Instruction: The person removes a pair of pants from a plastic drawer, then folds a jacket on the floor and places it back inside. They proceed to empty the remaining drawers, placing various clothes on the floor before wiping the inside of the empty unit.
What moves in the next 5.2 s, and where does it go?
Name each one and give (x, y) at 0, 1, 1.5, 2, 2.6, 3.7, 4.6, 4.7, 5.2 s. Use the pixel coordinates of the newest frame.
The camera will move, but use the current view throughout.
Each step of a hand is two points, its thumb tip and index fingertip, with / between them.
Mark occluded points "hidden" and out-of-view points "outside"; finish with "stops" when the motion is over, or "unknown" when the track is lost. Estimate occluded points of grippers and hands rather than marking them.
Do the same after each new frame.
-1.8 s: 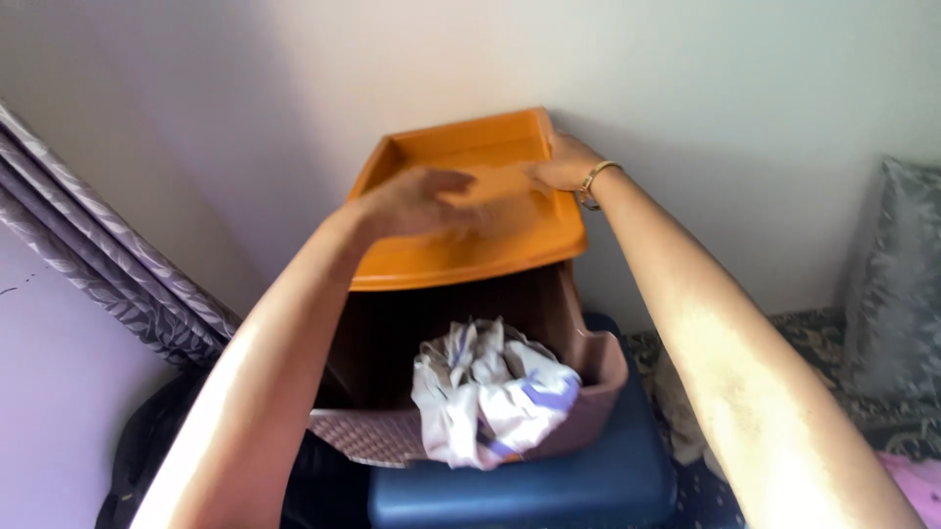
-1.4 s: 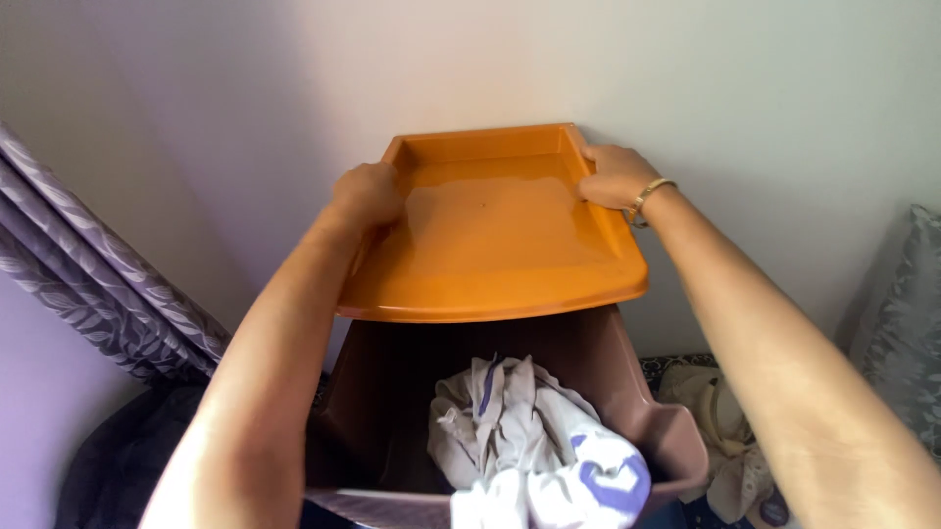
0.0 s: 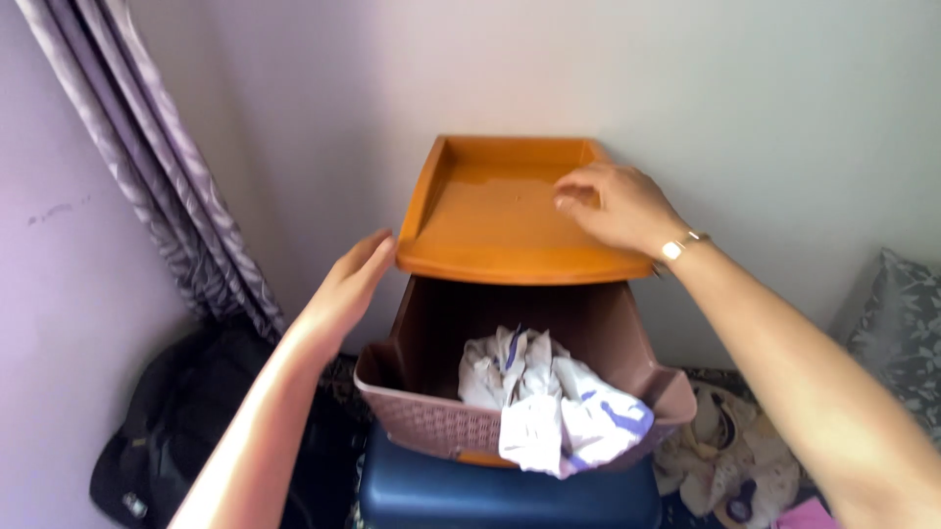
white cloth with purple print: (547, 404) (472, 291) (464, 299) (522, 353) (397, 255) (610, 332) (705, 264) (627, 191) (486, 199)
brown woven-pattern plastic drawer: (478, 404) (482, 358) (493, 362) (489, 379) (510, 394) (478, 336) (528, 350) stops
left hand: (390, 247)/(391, 231) (389, 351)/(350, 299) (401, 353)/(356, 305) (395, 368)/(345, 316) (399, 395)/(337, 331) (392, 332)/(351, 289) (448, 317)/(391, 267) (471, 296)/(429, 238) (468, 286)/(445, 211)
right hand: (562, 218)/(562, 205) (459, 308)/(452, 306) (448, 335)/(448, 297) (503, 394)/(486, 372) (430, 261)/(405, 243) (631, 394)/(592, 362) (672, 309)/(704, 272) (622, 243)/(639, 191) (496, 216)/(495, 200)

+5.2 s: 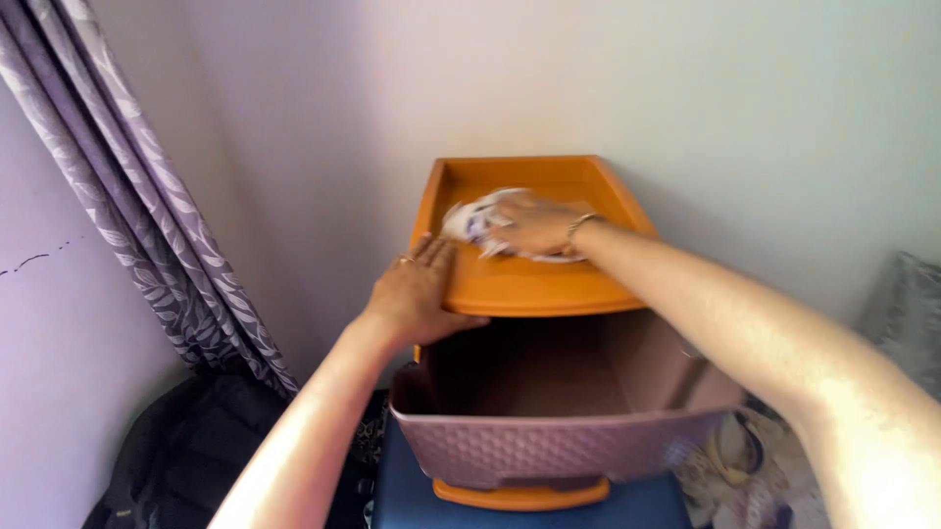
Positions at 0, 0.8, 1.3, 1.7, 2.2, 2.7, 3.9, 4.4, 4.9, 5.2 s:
white cloth with purple print: (485, 220) (467, 176) (477, 212) (751, 347) (511, 428) (655, 414) (612, 331) (556, 328) (509, 325) (506, 358)
brown woven-pattern plastic drawer: (559, 414) (559, 414) (559, 414) (559, 414) (607, 364) (542, 377) (510, 341) (563, 408) (565, 413) (571, 407)
left hand: (481, 325)/(447, 242) (480, 314)/(441, 233) (495, 313)/(462, 217) (465, 336)/(440, 273) (497, 440)/(465, 403) (507, 425)/(466, 440) (438, 406)/(375, 371) (422, 428)/(401, 392) (437, 431)/(415, 388) (426, 417)/(407, 388)
right hand: (499, 239)/(494, 221) (456, 192)/(459, 176) (489, 250)/(487, 216) (789, 404)/(767, 329) (509, 494)/(502, 458) (638, 480)/(656, 465) (629, 358)/(621, 303) (519, 332)/(534, 281) (457, 304)/(463, 276) (452, 358)/(447, 318)

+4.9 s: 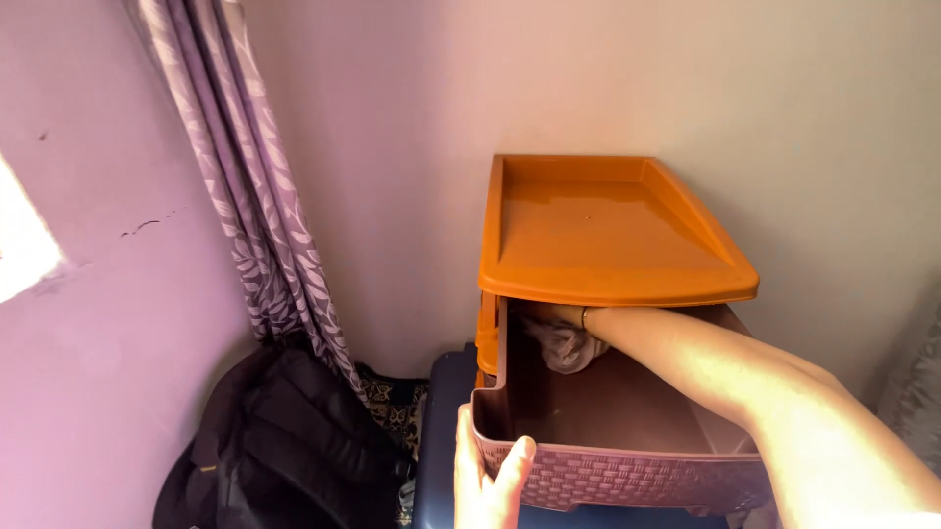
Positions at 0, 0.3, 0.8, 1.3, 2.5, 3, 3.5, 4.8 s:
white cloth with purple print: (566, 344) (570, 375) (640, 451) (492, 392) (633, 350) (660, 431) hidden (641, 377)
brown woven-pattern plastic drawer: (625, 433) (633, 428) (644, 447) (641, 446) (608, 429) (607, 434) (612, 429) (592, 425)
left hand: (527, 437)/(503, 396) (521, 423)/(498, 394) (528, 463)/(489, 415) (530, 482)/(498, 426) (513, 437)/(474, 395) (519, 443)/(489, 415) (517, 453)/(487, 426) (523, 446)/(479, 385)
right hand: (518, 319)/(522, 293) (520, 371)/(512, 332) (529, 481)/(533, 486) (503, 452)/(485, 385) (574, 342)/(569, 321) (646, 491)/(630, 459) (516, 450)/(515, 463) (668, 427)/(640, 368)

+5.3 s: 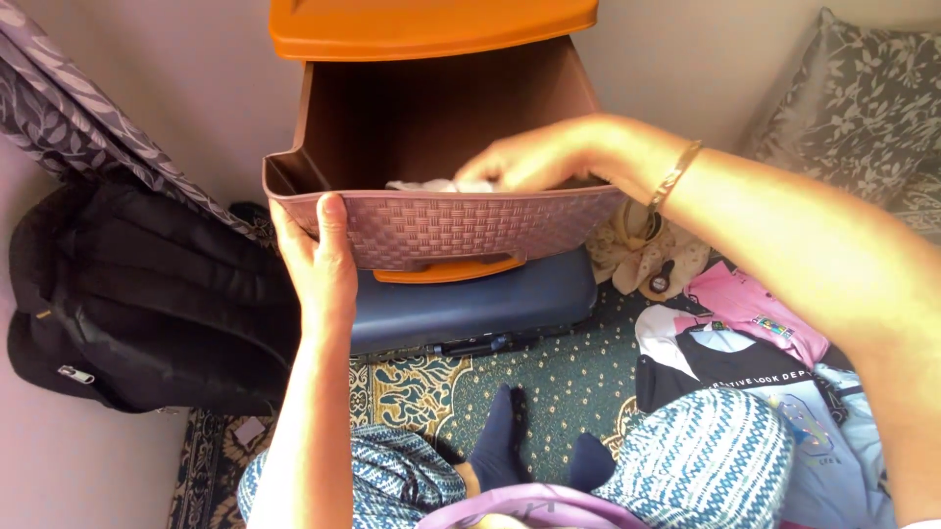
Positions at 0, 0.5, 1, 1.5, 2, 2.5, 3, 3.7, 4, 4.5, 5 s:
white cloth with purple print: (441, 187) (434, 220) (609, 162) (418, 215) (567, 220) (434, 283) (431, 307) (345, 152) (411, 208) (401, 151) (401, 197)
brown woven-pattern plastic drawer: (441, 203) (448, 144) (441, 186) (460, 173) (453, 176) (464, 189) (460, 191) (505, 226) (435, 237) (424, 173) (434, 193)
left hand: (335, 199)/(291, 166) (341, 201)/(305, 170) (336, 194)/(307, 166) (324, 196)/(305, 172) (325, 186)/(316, 165) (331, 192)/(318, 169) (323, 198)/(300, 168) (336, 233)/(304, 199) (319, 235)/(305, 203) (331, 211)/(328, 193) (336, 216)/(323, 196)
right hand: (482, 207)/(462, 205) (475, 237)/(430, 172) (670, 179)/(630, 134) (407, 274)/(381, 228) (556, 253)/(557, 212) (462, 308)/(437, 282) (444, 321)/(444, 290) (409, 71)/(356, 10) (464, 228)/(418, 200) (417, 149)/(408, 117) (378, 208)/(380, 171)

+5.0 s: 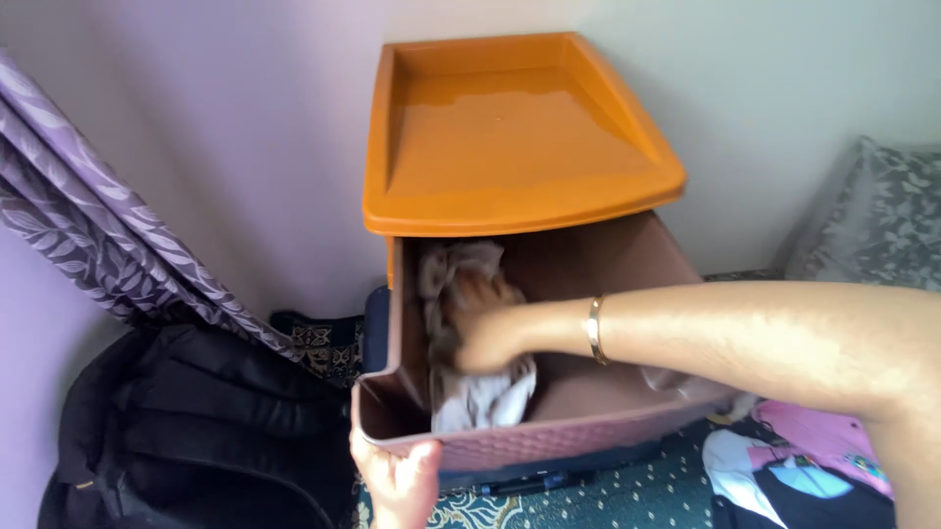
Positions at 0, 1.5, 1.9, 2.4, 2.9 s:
white cloth with purple print: (473, 338) (544, 354) (457, 355) (500, 301) outside
brown woven-pattern plastic drawer: (551, 394) (532, 439) (523, 457) (584, 462) (592, 426)
left hand: (436, 444)/(403, 381) (427, 453)/(364, 383) (413, 477)/(352, 388) (453, 456)/(399, 407) (432, 508)/(384, 448)
right hand: (450, 359)/(445, 302) (596, 445)/(581, 375) (506, 458)/(506, 421) (673, 284)/(619, 273) outside

